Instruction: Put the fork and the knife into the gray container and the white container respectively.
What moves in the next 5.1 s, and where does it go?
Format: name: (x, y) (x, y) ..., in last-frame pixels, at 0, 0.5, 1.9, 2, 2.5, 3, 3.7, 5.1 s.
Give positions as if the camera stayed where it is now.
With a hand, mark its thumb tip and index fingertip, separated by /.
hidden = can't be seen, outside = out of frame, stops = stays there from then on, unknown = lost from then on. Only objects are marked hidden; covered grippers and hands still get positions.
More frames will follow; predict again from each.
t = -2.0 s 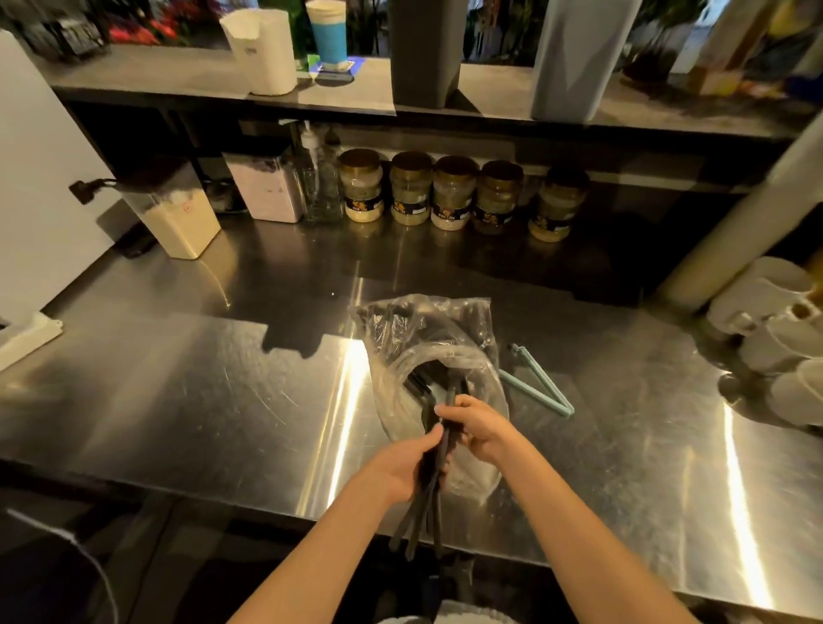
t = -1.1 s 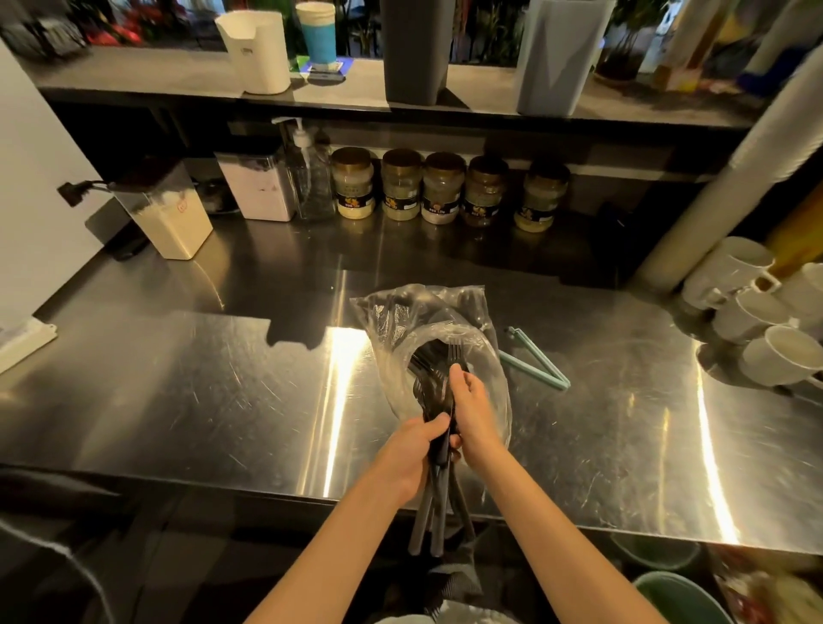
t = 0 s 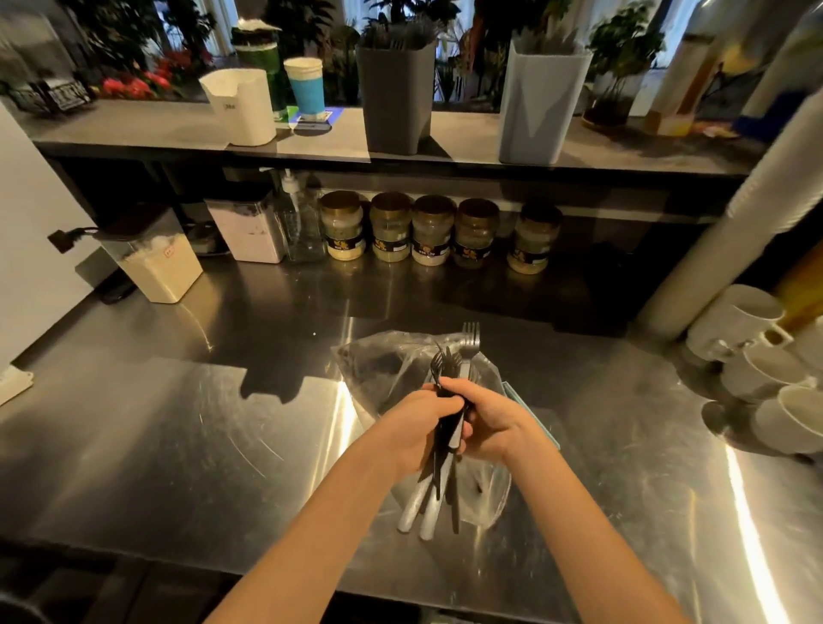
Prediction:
bunch of black plastic forks: (447, 427) (451, 429) (473, 347) (474, 347) (474, 353) (454, 351) (449, 339) (448, 343)
single black plastic knife: hidden hidden hidden hidden (493, 364) (472, 363) hidden (472, 370)
left hand: (460, 402)/(472, 406) (451, 389)/(465, 400) (444, 360)/(462, 371) (453, 345)/(462, 354) (448, 305)/(466, 309) (440, 312)/(445, 303) (455, 296)/(428, 292) (440, 281)/(444, 288)
right hand: (431, 387)/(422, 397) (425, 384)/(418, 391) (456, 318)/(455, 293) (450, 327)/(443, 301) (451, 338)/(441, 331) (437, 330)/(431, 319) (429, 340)/(427, 329) (437, 333)/(426, 340)

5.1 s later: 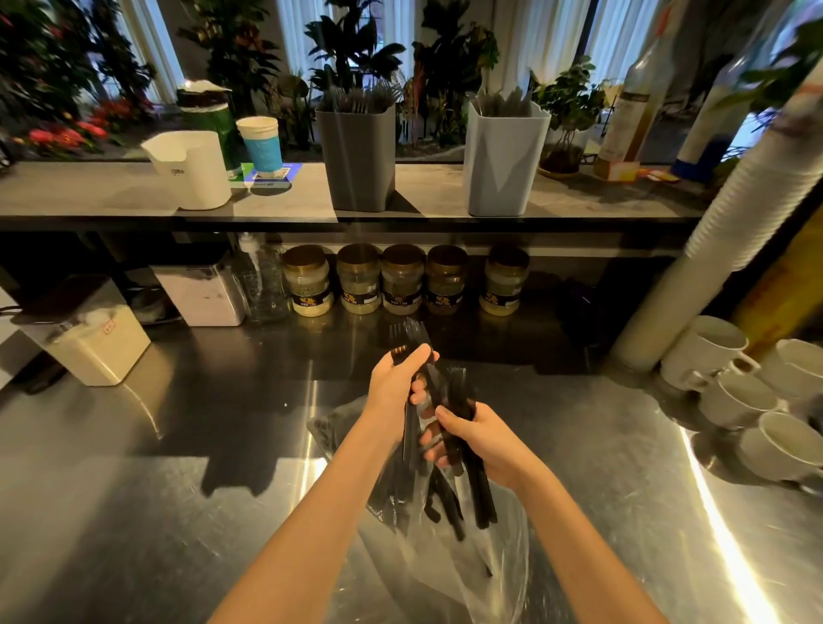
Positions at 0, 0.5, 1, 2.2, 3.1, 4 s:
bunch of black plastic forks: (444, 418) (443, 408) (450, 408) (439, 407) (440, 404) (430, 397)
single black plastic knife: (473, 448) (481, 427) hidden hidden hidden (470, 413)
left hand: (428, 350)/(432, 357) (456, 363)/(446, 360) (464, 371)/(446, 355) (438, 376)/(438, 386) (452, 370)/(436, 367) (444, 359)/(430, 353)
right hand: (431, 409)/(419, 417) (447, 395)/(448, 387) (432, 413)/(460, 373) (455, 380)/(446, 388) (447, 387)/(450, 381) (449, 380)/(440, 390)

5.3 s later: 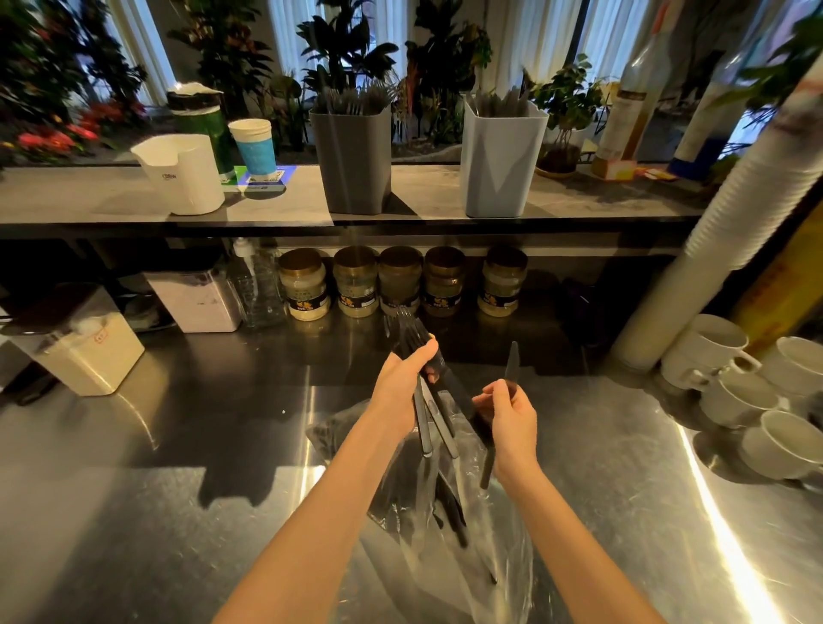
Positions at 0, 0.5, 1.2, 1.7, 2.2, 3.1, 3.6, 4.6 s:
bunch of black plastic forks: (430, 380) (436, 356) (446, 337) (465, 370) (459, 373) (433, 283) (382, 141) (348, 33)
single black plastic knife: (500, 414) (485, 405) (513, 391) (501, 378) (499, 367) (467, 265) (405, 135) outside
left hand: (439, 343)/(433, 342) (439, 315)/(446, 319) (473, 326)/(469, 337) (481, 352)/(476, 340) (494, 372)/(484, 358) (451, 263)/(458, 257) (383, 150)/(392, 134) (348, 36)/(353, 17)
right hand: (496, 383)/(480, 390) (486, 387)/(471, 386) (517, 357)/(508, 356) (468, 318)/(463, 337) (459, 322)/(456, 326) (426, 236)/(421, 249) (353, 110)/(366, 106) outside

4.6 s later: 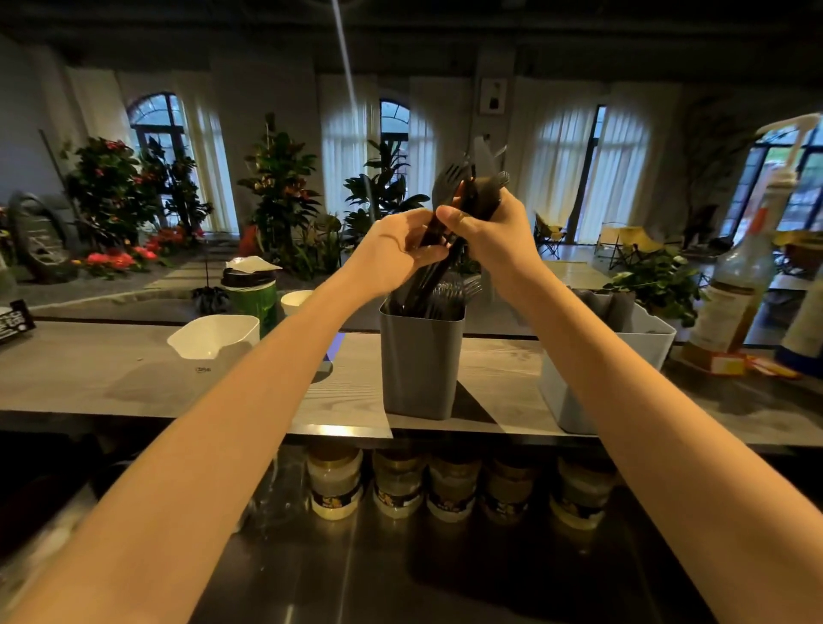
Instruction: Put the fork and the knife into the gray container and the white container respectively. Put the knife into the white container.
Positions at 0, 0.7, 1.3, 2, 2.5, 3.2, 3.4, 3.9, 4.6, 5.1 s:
bunch of black plastic forks: (440, 242) (421, 287) (417, 299) (428, 302) (426, 302) (424, 303) (424, 303) (424, 303) hidden hidden
single black plastic knife: (485, 206) (453, 285) (445, 276) (477, 289) (507, 321) (613, 271) (604, 298) hidden hidden hidden
left hand: (442, 247)/(447, 227) (414, 290)/(410, 258) (404, 281)/(401, 252) (414, 284)/(414, 277) (482, 266)/(488, 267) (616, 222)/(617, 227) (592, 280)/(599, 249) (583, 304)/(582, 301) (607, 519)/(624, 517) outside
right hand: (439, 208)/(453, 199) (412, 285)/(415, 273) (415, 292)/(426, 288) (459, 279)/(451, 268) (496, 313)/(474, 303) (612, 277)/(603, 272) (632, 284)/(624, 255) (622, 316)/(589, 281) (676, 575)/(643, 554) outside

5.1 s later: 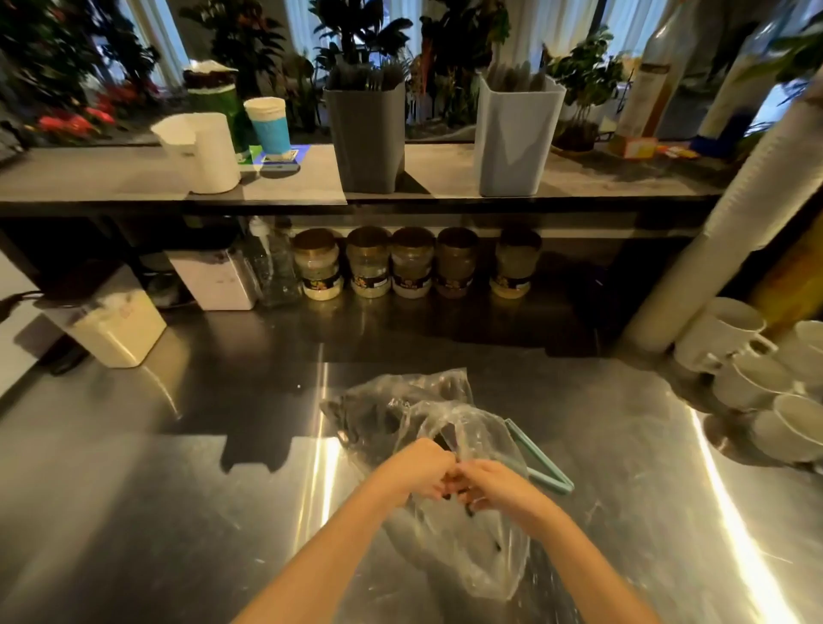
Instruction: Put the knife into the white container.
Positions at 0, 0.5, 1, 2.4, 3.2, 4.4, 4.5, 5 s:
bunch of black plastic knives: hidden (426, 472) (415, 484) (412, 503) (370, 506) (433, 450) (441, 448) (465, 442)
clear plastic bag: (431, 470) (420, 450) (414, 453) (418, 470) stops
left hand: (450, 469)/(457, 479) (419, 476)/(404, 473) (420, 468)/(385, 462) (408, 481)/(413, 484) (403, 500)/(404, 511) (438, 433)/(439, 464) (441, 430)/(449, 460) (442, 420)/(468, 440)
right hand: (454, 470)/(443, 482) (446, 467)/(433, 459) (427, 495)/(412, 467) (433, 489)/(417, 489) (409, 467)/(401, 490) (431, 392)/(421, 402) (440, 392)/(427, 402) (469, 385)/(456, 391)

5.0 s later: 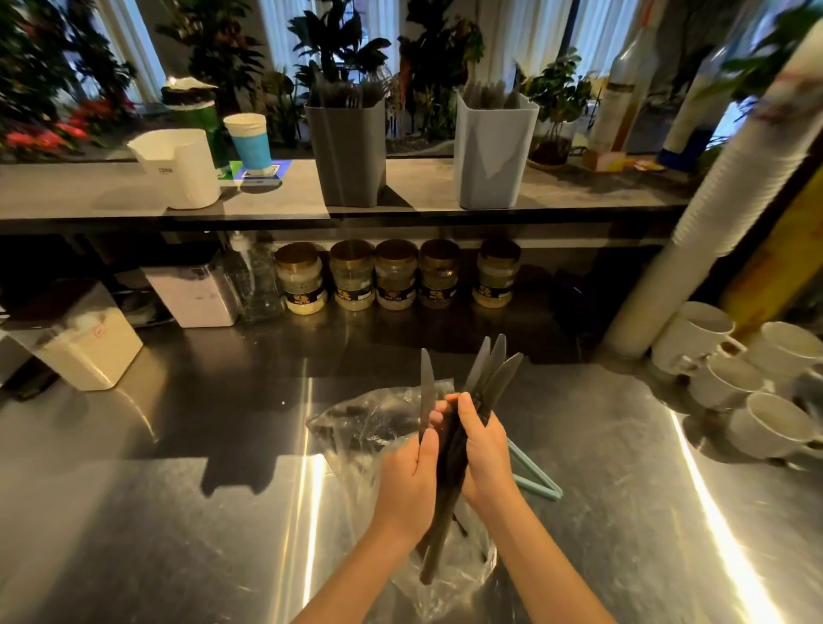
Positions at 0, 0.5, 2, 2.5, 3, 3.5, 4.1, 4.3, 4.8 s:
bunch of black plastic knives: (454, 453) (459, 453) (484, 441) (485, 464) (486, 478) (494, 452) (524, 426) (523, 435) (523, 456)
left hand: (430, 431)/(457, 450) (446, 432)/(464, 430) (465, 453)/(484, 453) (475, 477)/(492, 475) (476, 496)/(493, 494) (456, 442)/(485, 467) (466, 428)/(480, 441) (464, 440)/(470, 447) (474, 450)/(488, 460)
right hand: (455, 395)/(443, 402) (460, 398)/(446, 394) (476, 407)/(469, 397) (477, 424)/(472, 409) (494, 421)/(481, 410) (509, 404)/(511, 395) (493, 404)/(523, 386) (490, 417)/(532, 394) (505, 423)/(509, 422)

